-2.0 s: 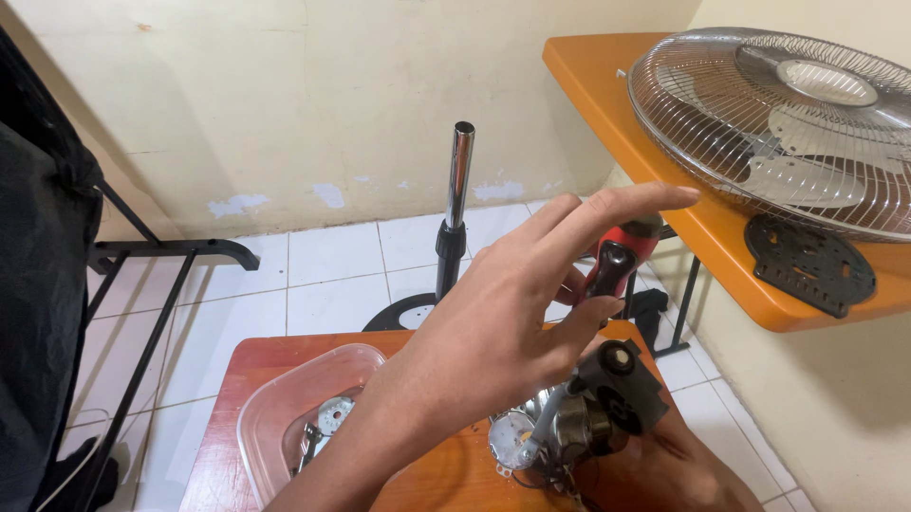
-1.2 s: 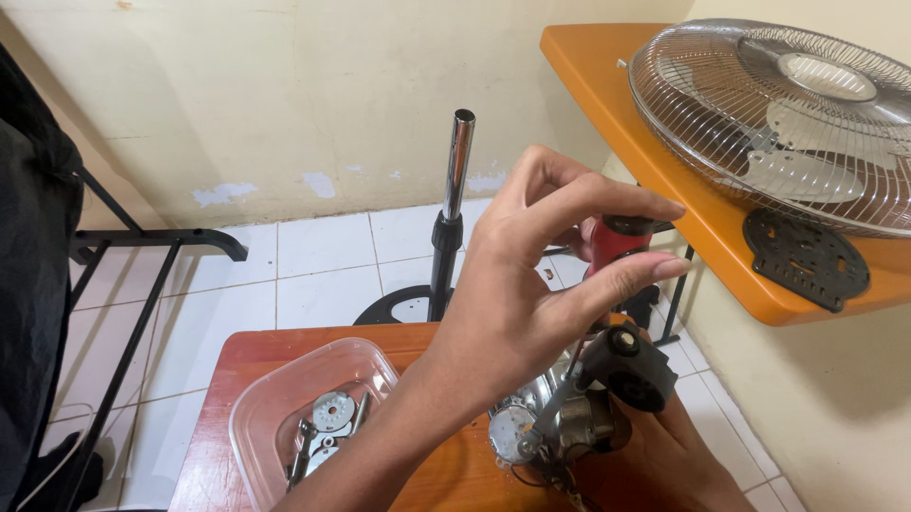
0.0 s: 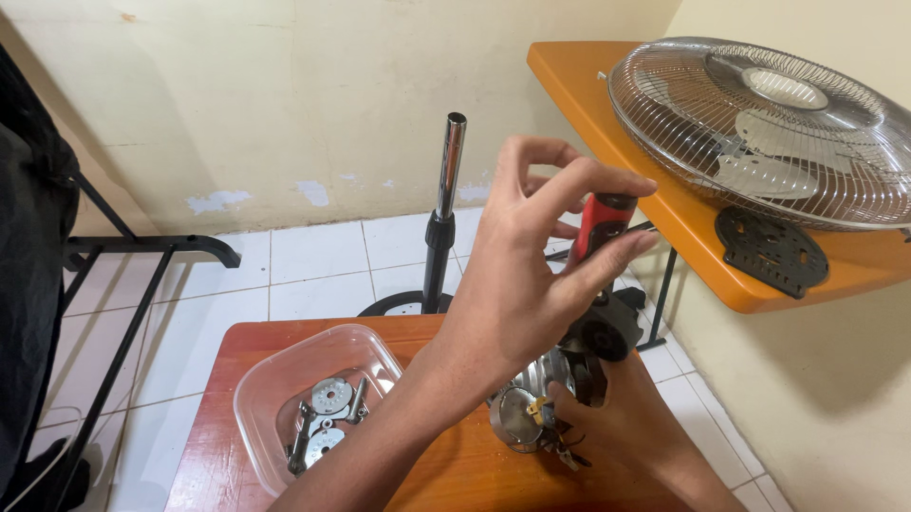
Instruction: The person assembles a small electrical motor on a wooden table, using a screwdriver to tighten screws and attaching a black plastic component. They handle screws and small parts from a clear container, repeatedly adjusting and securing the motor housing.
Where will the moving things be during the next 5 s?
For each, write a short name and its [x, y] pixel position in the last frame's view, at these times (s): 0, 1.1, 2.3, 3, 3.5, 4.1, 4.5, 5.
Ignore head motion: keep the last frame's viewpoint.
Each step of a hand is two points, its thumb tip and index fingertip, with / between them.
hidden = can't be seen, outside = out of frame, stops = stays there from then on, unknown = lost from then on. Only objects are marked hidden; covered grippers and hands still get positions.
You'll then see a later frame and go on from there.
red and black screwdriver: [598, 236] [593, 211] [595, 219] [571, 263] [587, 262] [588, 275] [586, 266] [582, 262]
left hand: [633, 232]/[638, 180] [624, 206]/[644, 166] [629, 243]/[643, 181] [622, 227]/[638, 164] [619, 232]/[643, 185] [613, 240]/[637, 201] [637, 224]/[639, 183] [636, 204]/[622, 146]
right hand: [552, 389]/[563, 317] [559, 399]/[558, 323] [549, 408]/[558, 321] [546, 408]/[555, 319] [549, 407]/[558, 323] [542, 397]/[557, 311] [545, 389]/[565, 318] [548, 388]/[570, 328]

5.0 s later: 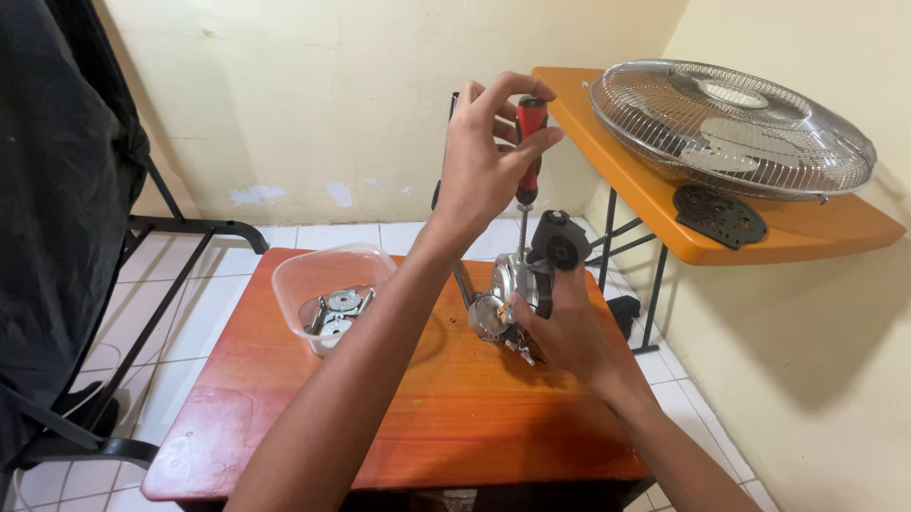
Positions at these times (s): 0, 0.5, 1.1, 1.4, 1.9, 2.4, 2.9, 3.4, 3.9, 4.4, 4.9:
red and black screwdriver: [528, 178] [514, 122] [517, 187] [528, 176] [548, 157] [577, 133] [574, 135] [560, 161] [560, 156] [560, 151] [565, 159]
left hand: [562, 131]/[548, 89] [534, 99]/[530, 96] [510, 97]/[530, 136] [582, 112]/[597, 141] [541, 108]/[553, 151] [567, 102]/[582, 155] [557, 107]/[567, 170] [556, 105]/[560, 168] [583, 111]/[563, 163] [579, 117]/[562, 176] [562, 115]/[554, 172]
right hand: [514, 299]/[533, 255] [509, 302]/[541, 244] [505, 300]/[532, 250] [494, 300]/[541, 248] [505, 300]/[534, 249] [505, 302]/[532, 250] [499, 305]/[533, 248] [506, 301]/[532, 254] [507, 300]/[534, 248] [493, 306]/[539, 244] [510, 300]/[536, 250]

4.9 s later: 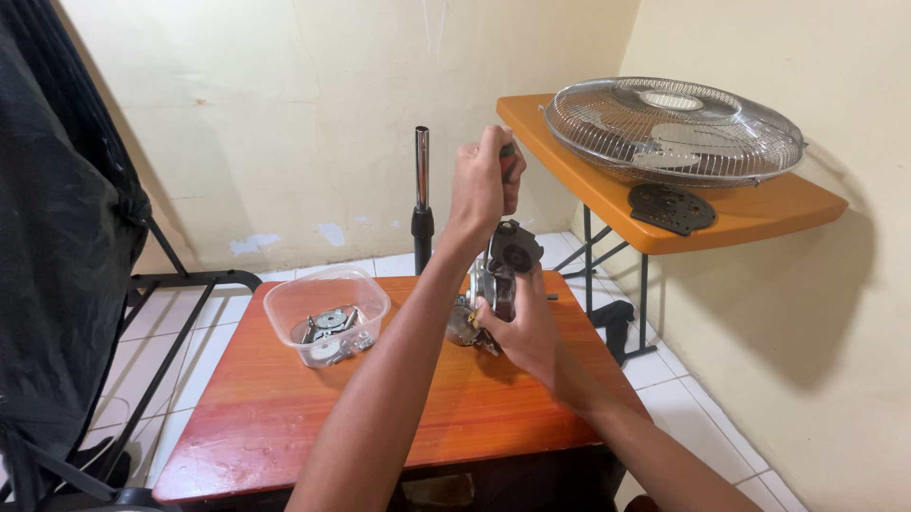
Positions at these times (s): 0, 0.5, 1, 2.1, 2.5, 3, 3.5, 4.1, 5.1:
red and black screwdriver: [508, 165] [511, 153] [508, 148] [499, 190] [513, 156] [504, 167] [502, 186] [448, 185] [443, 184]
left hand: [500, 126]/[500, 177] [496, 122]/[510, 172] [493, 119]/[499, 171] [499, 114]/[503, 168] [492, 123]/[513, 182] [496, 123]/[502, 175] [512, 141]/[502, 186] [473, 176]/[465, 187] [472, 180]/[459, 186]
right hand: [479, 300]/[499, 251] [480, 302]/[506, 243] [483, 303]/[506, 245] [486, 305]/[503, 249] [484, 305]/[509, 244] [486, 304]/[505, 256] [479, 306]/[509, 261] [523, 275]/[519, 260] [503, 300]/[518, 261]

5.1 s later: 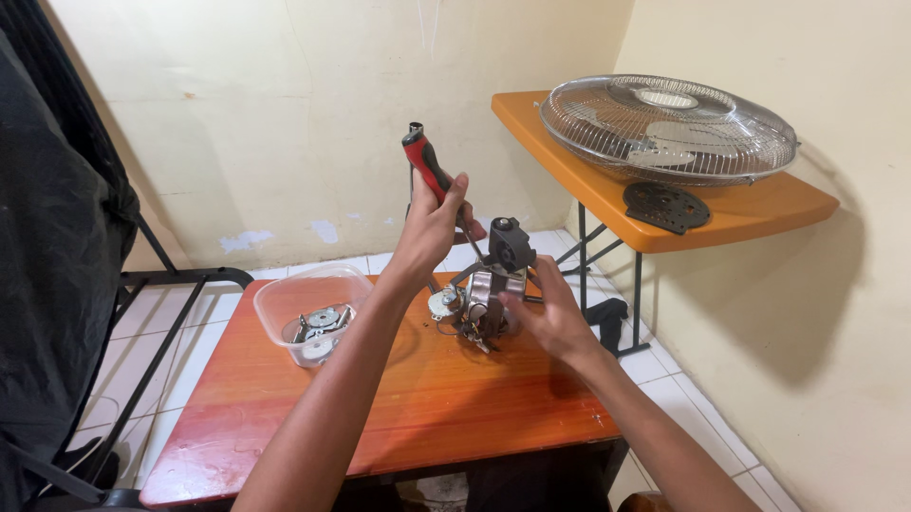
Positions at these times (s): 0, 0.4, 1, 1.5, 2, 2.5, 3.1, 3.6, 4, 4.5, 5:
red and black screwdriver: [437, 181] [424, 152] [454, 294] [434, 280] [427, 282] [454, 282] [453, 277] [387, 273] [448, 276] [400, 273] [437, 285]
metal fan motor with black bracket: [488, 299] [492, 289] [501, 284] [495, 285] [493, 285] [496, 289] [493, 288] stops
left hand: [465, 176]/[453, 182] [436, 154]/[443, 168] [461, 301]/[448, 290] [450, 282]/[430, 286] [435, 286]/[412, 287] [468, 283]/[445, 284] [467, 279]/[451, 276] [403, 273]/[377, 287] [469, 277]/[447, 280] [417, 275]/[389, 293] [460, 286]/[430, 294]
right hand: [497, 296]/[512, 258] [483, 317]/[511, 258] [474, 322]/[533, 252] [472, 320]/[527, 253] [467, 321]/[522, 251] [468, 324]/[521, 256] [467, 324]/[513, 253] [469, 325]/[511, 253] [469, 326]/[513, 252] stops

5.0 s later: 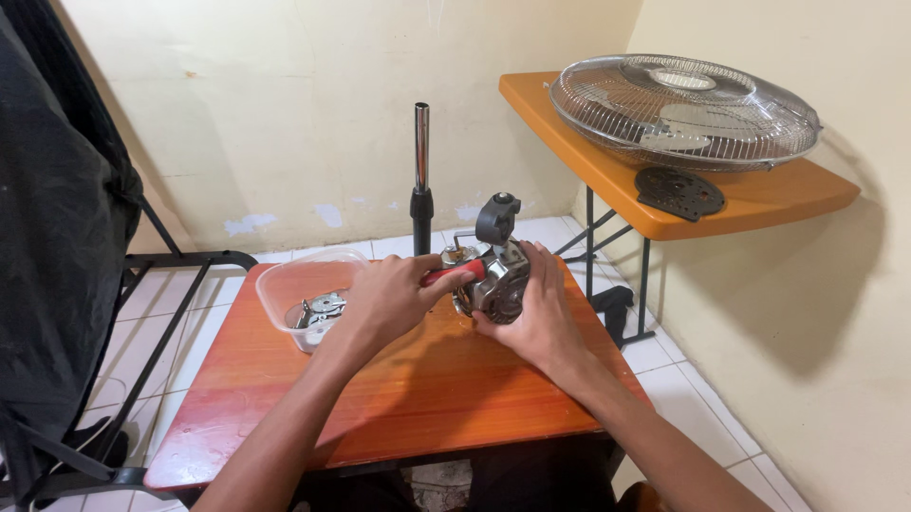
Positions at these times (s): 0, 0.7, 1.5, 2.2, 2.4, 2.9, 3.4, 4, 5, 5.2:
red and black screwdriver: [446, 274] [461, 263] [479, 229] [506, 211] [471, 195] [429, 154] [449, 148] [434, 183] [460, 171] [468, 172]
left hand: [470, 277]/[438, 284] [485, 266]/[453, 272] [507, 255]/[495, 190] [535, 236]/[507, 203] [502, 209]/[478, 206] [438, 156]/[450, 145] [467, 158]/[464, 132] [462, 198]/[449, 176] [487, 185]/[470, 160] [494, 188]/[480, 166]
right hand: [476, 318]/[530, 240] [475, 319]/[529, 244] [481, 319]/[506, 246] [477, 301]/[517, 240] [482, 299]/[517, 240] [501, 306]/[517, 231] [500, 322]/[497, 247] [507, 295]/[514, 226] [503, 253]/[507, 228] [501, 252]/[506, 224]

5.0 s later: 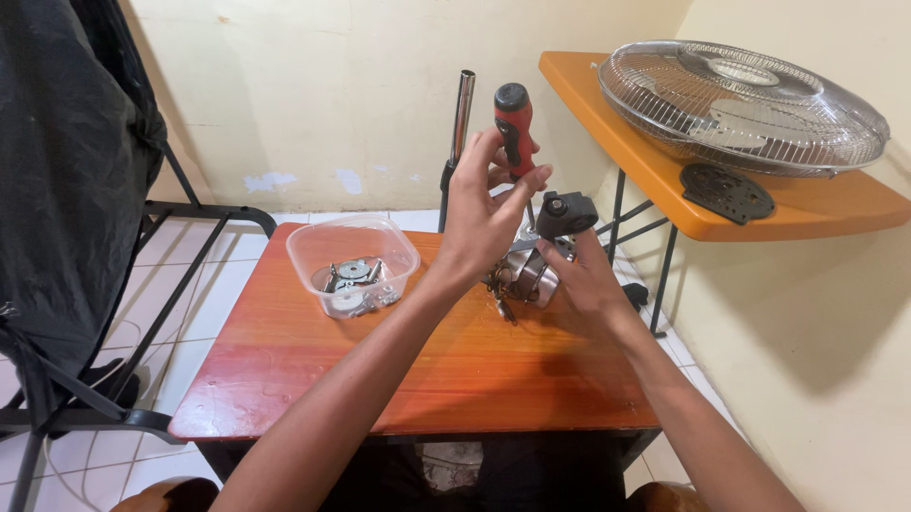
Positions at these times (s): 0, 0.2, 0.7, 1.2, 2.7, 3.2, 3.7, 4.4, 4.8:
red and black screwdriver: [520, 154] [528, 155] [535, 153] [557, 138] [536, 168] [538, 160] [559, 113] [544, 147] [547, 149]
left hand: [547, 170]/[530, 143] [555, 175]/[541, 149] [559, 172]/[545, 142] [587, 147]/[578, 89] [570, 87]/[545, 124] [557, 88]/[558, 119] [594, 95]/[574, 141] [555, 73]/[582, 73] [567, 116]/[588, 68]
right hand: [542, 245]/[547, 219] [542, 244]/[548, 215] [542, 243]/[547, 214] [537, 252]/[543, 223] [539, 260]/[551, 227] [541, 258]/[549, 227] [532, 277]/[541, 232] [540, 253]/[553, 223] [545, 249]/[548, 222]

